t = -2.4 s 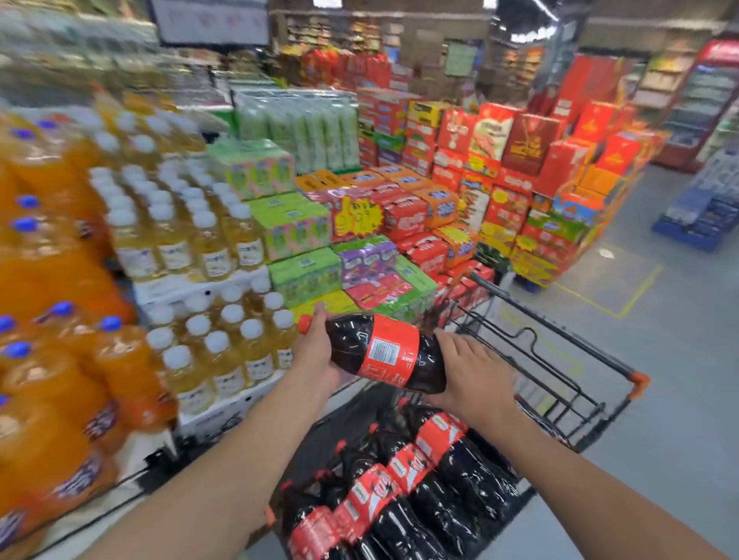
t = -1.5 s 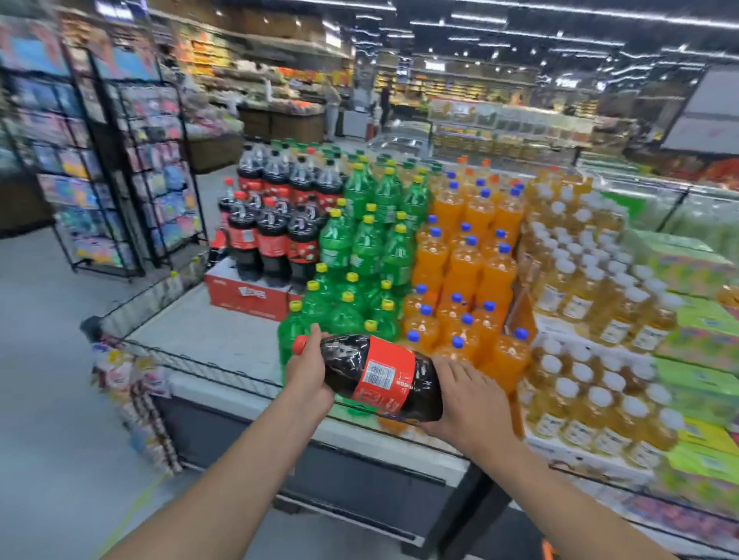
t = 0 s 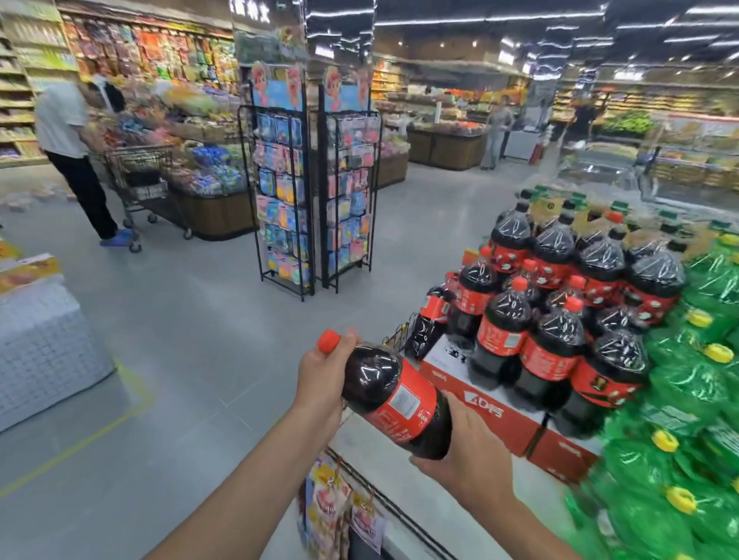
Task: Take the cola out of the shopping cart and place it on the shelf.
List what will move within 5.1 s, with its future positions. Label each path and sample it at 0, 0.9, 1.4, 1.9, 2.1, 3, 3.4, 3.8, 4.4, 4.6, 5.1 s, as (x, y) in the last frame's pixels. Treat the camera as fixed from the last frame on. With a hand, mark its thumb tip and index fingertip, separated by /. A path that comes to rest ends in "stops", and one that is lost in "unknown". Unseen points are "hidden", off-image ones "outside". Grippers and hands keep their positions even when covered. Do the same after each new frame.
large cola bottle with red cap: (393, 396) (423, 309) (444, 294) (459, 306) (462, 308) (459, 301) (447, 294) (447, 294) hidden hidden hidden
left hand: (357, 334)/(361, 343) (417, 264)/(416, 269) (456, 260)/(457, 257) (477, 279)/(479, 271) (479, 282)/(481, 275) (476, 281)/(480, 267) (472, 274)/(480, 244) (518, 332)/(546, 289) outside outside unknown
right hand: (408, 461)/(435, 388) (416, 359)/(452, 327) (421, 333)/(465, 322) (430, 334)/(454, 343) (430, 332)/(453, 345) (434, 334)/(461, 348) (469, 338)/(475, 349) (552, 385)/(624, 417) unknown

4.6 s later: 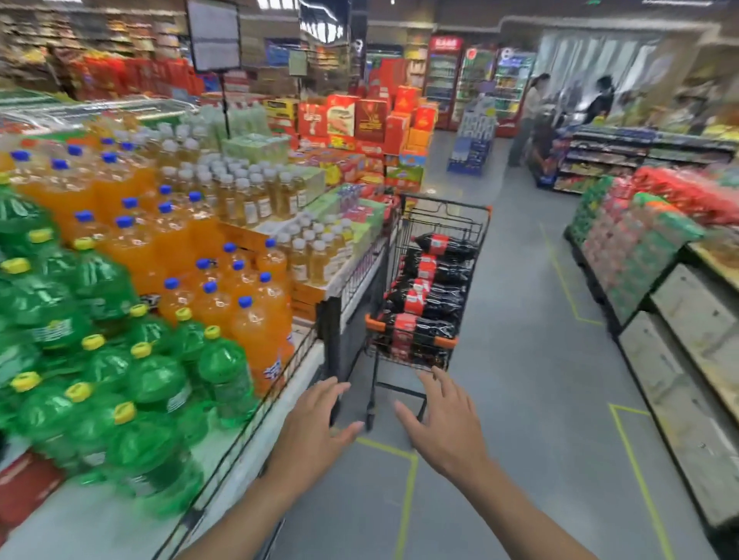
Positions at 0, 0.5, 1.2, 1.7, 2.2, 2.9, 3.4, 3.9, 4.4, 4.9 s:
large cola bottle with red cap: (445, 246) (445, 246) (445, 246) (445, 246) (445, 246) (439, 244) (442, 236) (441, 220) (431, 174) (419, 159)
left hand: (362, 418)/(349, 380) (403, 339)/(396, 319) (444, 280)/(436, 269) (442, 250)/(436, 243) (440, 231)/(430, 232) (424, 230)/(422, 241) (428, 222)/(429, 221) (426, 204)/(428, 203) (414, 152)/(415, 155) (401, 126)/(407, 130)
right hand: (399, 400)/(417, 369) (438, 335)/(452, 321) (470, 274)/(474, 275) (454, 249)/(458, 249) (453, 236)/(457, 234) (452, 247)/(452, 232) (453, 245)/(454, 228) (449, 231)/(452, 216) (439, 193)/(441, 171) (422, 190)/(424, 160)

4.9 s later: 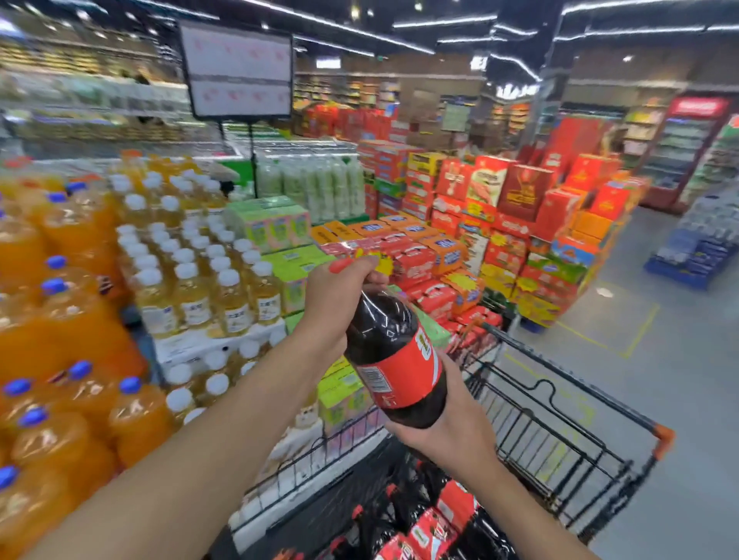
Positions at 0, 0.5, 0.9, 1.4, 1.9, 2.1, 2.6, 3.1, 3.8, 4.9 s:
large cola bottle with red cap: (393, 356) (214, 492) hidden hidden hidden hidden hidden outside outside outside
left hand: (378, 261)/(379, 277) (138, 339)/(132, 380) unknown
right hand: (387, 427)/(418, 355) outside/(272, 428) outside unknown

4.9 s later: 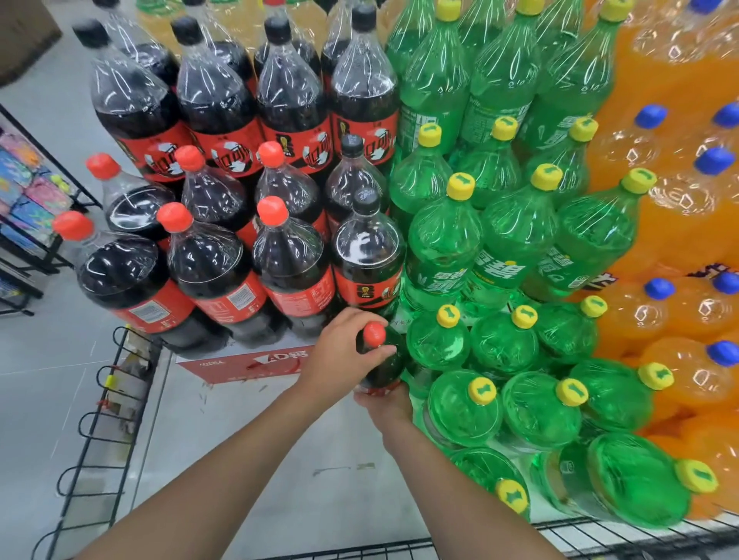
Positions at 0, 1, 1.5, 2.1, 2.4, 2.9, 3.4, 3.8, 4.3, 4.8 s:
left hand: (392, 349)/(385, 326) (337, 539)/(347, 416) unknown
right hand: (349, 397)/(377, 388) (403, 516)/(500, 462) unknown

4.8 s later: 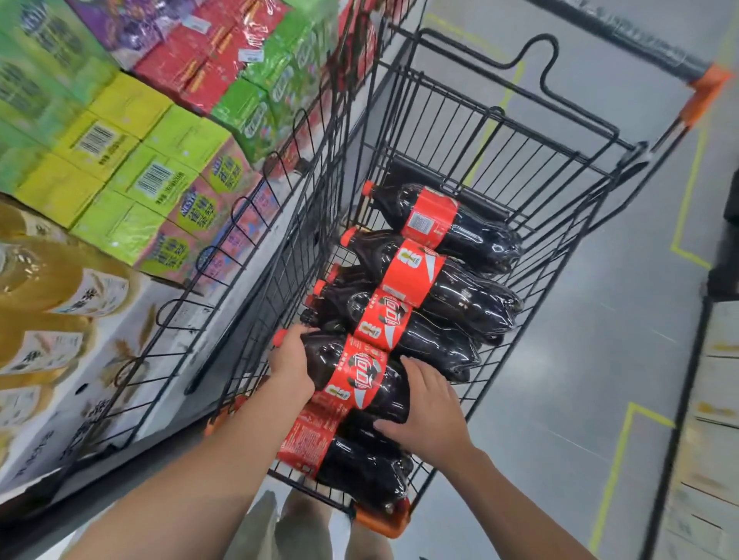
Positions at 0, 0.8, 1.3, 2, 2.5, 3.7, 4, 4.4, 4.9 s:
large cola bottle with red cap: (352, 374) (339, 368) (360, 434) outside hidden hidden hidden hidden hidden
left hand: (320, 328)/(318, 336) (285, 328)/(295, 328) (194, 392)/(229, 384) unknown
right hand: (374, 417)/(404, 352) (367, 419)/(394, 336) (413, 505)/(444, 348) outside unknown

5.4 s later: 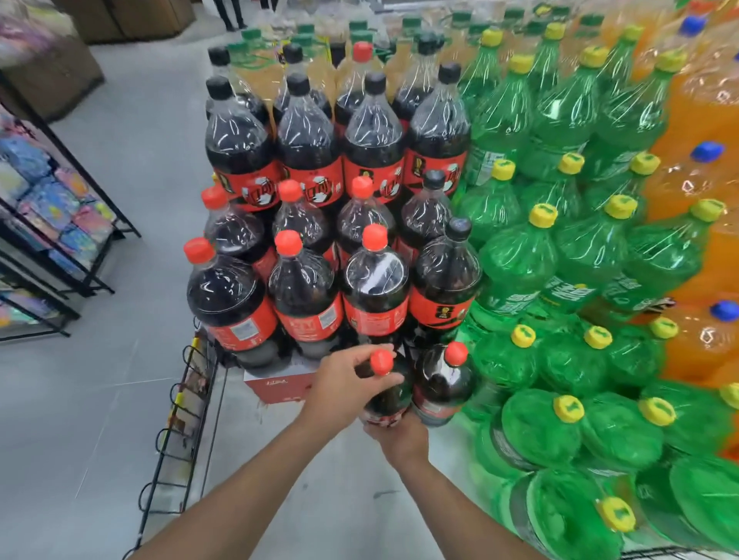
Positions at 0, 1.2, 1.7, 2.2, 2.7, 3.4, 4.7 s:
large cola bottle with red cap: (387, 390) (382, 398) (375, 428) (375, 428) hidden hidden hidden
left hand: (400, 375)/(396, 346) (397, 379)/(390, 344) (391, 496)/(367, 408) outside unknown
right hand: (361, 427)/(386, 405) (379, 425)/(401, 393) (460, 524)/(515, 472) outside unknown

